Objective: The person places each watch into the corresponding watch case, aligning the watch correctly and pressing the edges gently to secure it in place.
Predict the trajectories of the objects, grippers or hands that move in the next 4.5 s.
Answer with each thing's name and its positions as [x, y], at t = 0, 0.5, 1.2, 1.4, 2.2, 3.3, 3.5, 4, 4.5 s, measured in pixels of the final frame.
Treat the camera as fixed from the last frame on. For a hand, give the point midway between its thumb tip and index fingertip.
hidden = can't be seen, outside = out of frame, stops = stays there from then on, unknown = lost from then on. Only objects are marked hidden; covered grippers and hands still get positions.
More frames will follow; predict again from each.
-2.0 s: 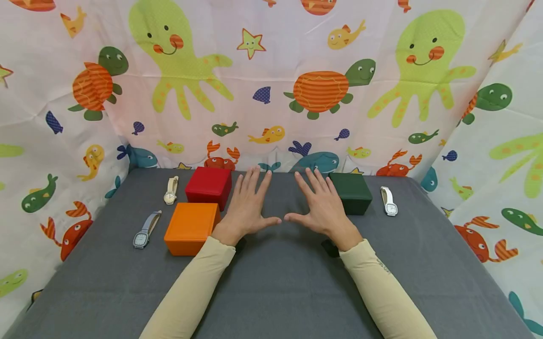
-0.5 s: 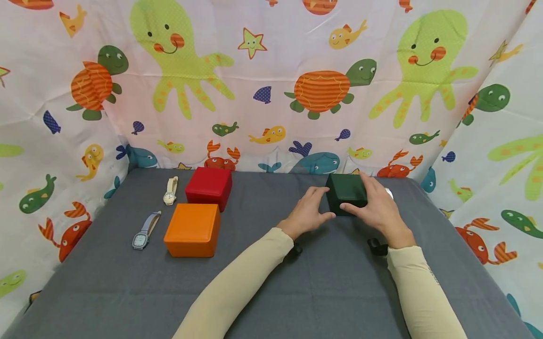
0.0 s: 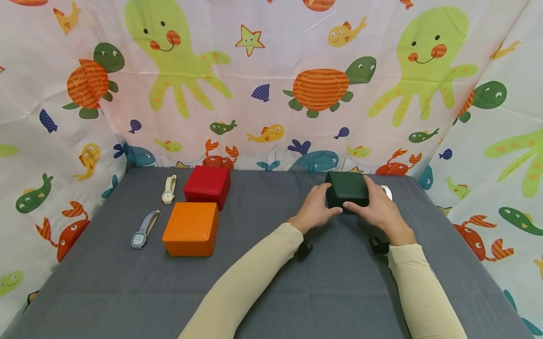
dark green watch case: [347, 190] [348, 191] [348, 191] [347, 191] [340, 192] [325, 194] [322, 196] [315, 197] [308, 198]
left hand: [337, 195] [340, 192] [337, 192] [337, 192] [330, 194] [313, 197] [310, 198] [303, 199] [296, 200]
right hand: [356, 189] [359, 190] [358, 191] [357, 191] [350, 192] [335, 195] [332, 196] [326, 198] [319, 199]

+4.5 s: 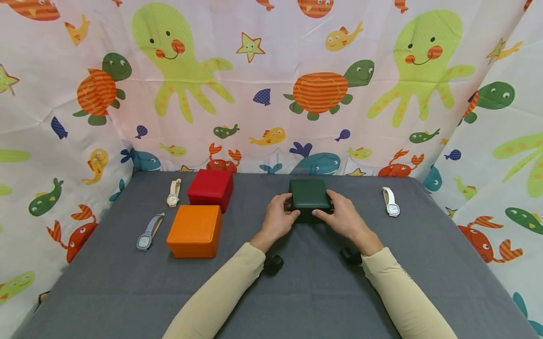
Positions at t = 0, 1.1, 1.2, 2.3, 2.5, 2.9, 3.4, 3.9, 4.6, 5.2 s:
right hand: [320, 200] [320, 207] [320, 206] [318, 204] [316, 201] [315, 205] [311, 209] [312, 210] [314, 205] [315, 193]

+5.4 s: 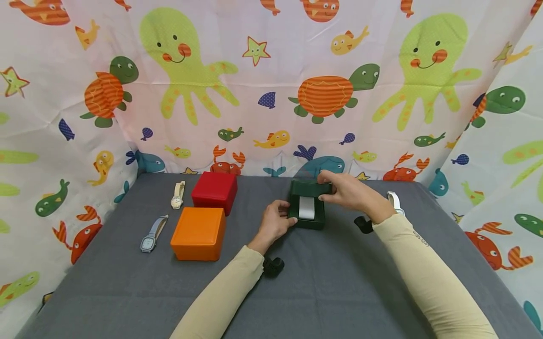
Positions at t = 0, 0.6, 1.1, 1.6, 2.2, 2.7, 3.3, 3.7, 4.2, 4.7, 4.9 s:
left hand: [295, 211] [295, 211] [295, 211] [295, 211] [298, 206] [308, 204] stops
right hand: [320, 191] [321, 174] [320, 167] [320, 166] [343, 175] [368, 193] [382, 199] [385, 201] [394, 204] stops

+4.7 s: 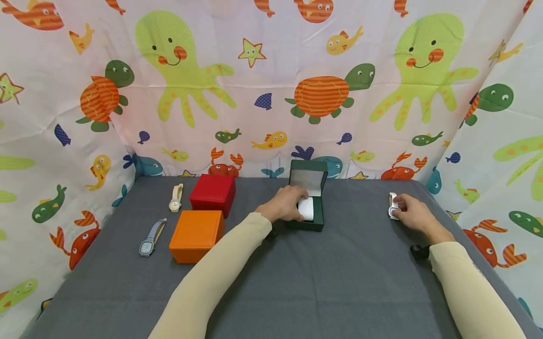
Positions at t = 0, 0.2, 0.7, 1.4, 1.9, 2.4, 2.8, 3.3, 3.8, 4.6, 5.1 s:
white wristwatch: [394, 211] [393, 211] [389, 208] [371, 209] [351, 210] [324, 212] [310, 212] [303, 219] [300, 214] [299, 210] [299, 208]
white watch cushion: [305, 208] [306, 208] [306, 205] [306, 210] [305, 216] [301, 216] [301, 217] [298, 214] [292, 208] stops
left hand: [309, 208] [309, 207] [309, 205] [307, 209] [307, 215] [302, 215] [302, 215] [299, 213] [293, 208] stops
right hand: [391, 207] [390, 206] [386, 205] [369, 203] [347, 206] [323, 206] [311, 204] [307, 209] [302, 211] [303, 207] [305, 206]

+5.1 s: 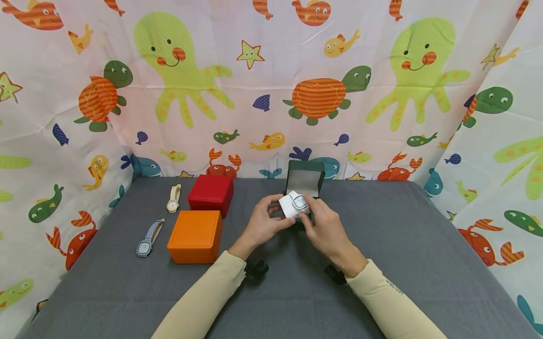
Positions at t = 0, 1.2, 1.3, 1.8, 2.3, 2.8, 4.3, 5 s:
white wristwatch: [300, 202] [299, 213] [298, 215] [297, 218] [298, 217] stops
white watch cushion: [290, 205] [291, 211] [290, 211] [291, 215] [292, 213] [292, 214] [296, 213] [298, 218]
left hand: [290, 207] [291, 209] [292, 210] [291, 214] [292, 212] [291, 213] [295, 213] [298, 216]
right hand: [303, 205] [300, 212] stops

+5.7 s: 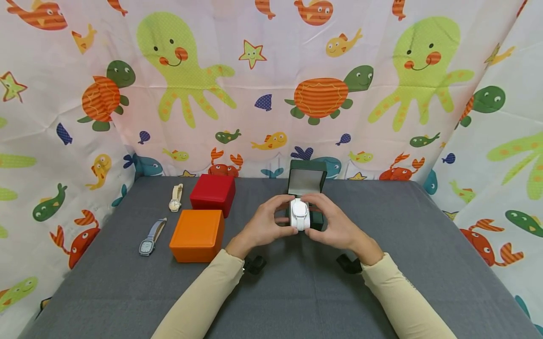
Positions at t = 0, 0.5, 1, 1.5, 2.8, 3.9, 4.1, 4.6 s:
white wristwatch: [300, 209] [301, 207] [308, 202] [307, 200] [304, 208] stops
white watch cushion: [300, 215] [301, 212] [307, 206] [307, 206] [305, 210] stops
left hand: [299, 213] [301, 211] [307, 205] [307, 203] [304, 208] [295, 209] stops
right hand: [304, 214] [307, 211] [312, 204] [312, 203] [322, 189] [317, 167] [317, 169] [317, 183]

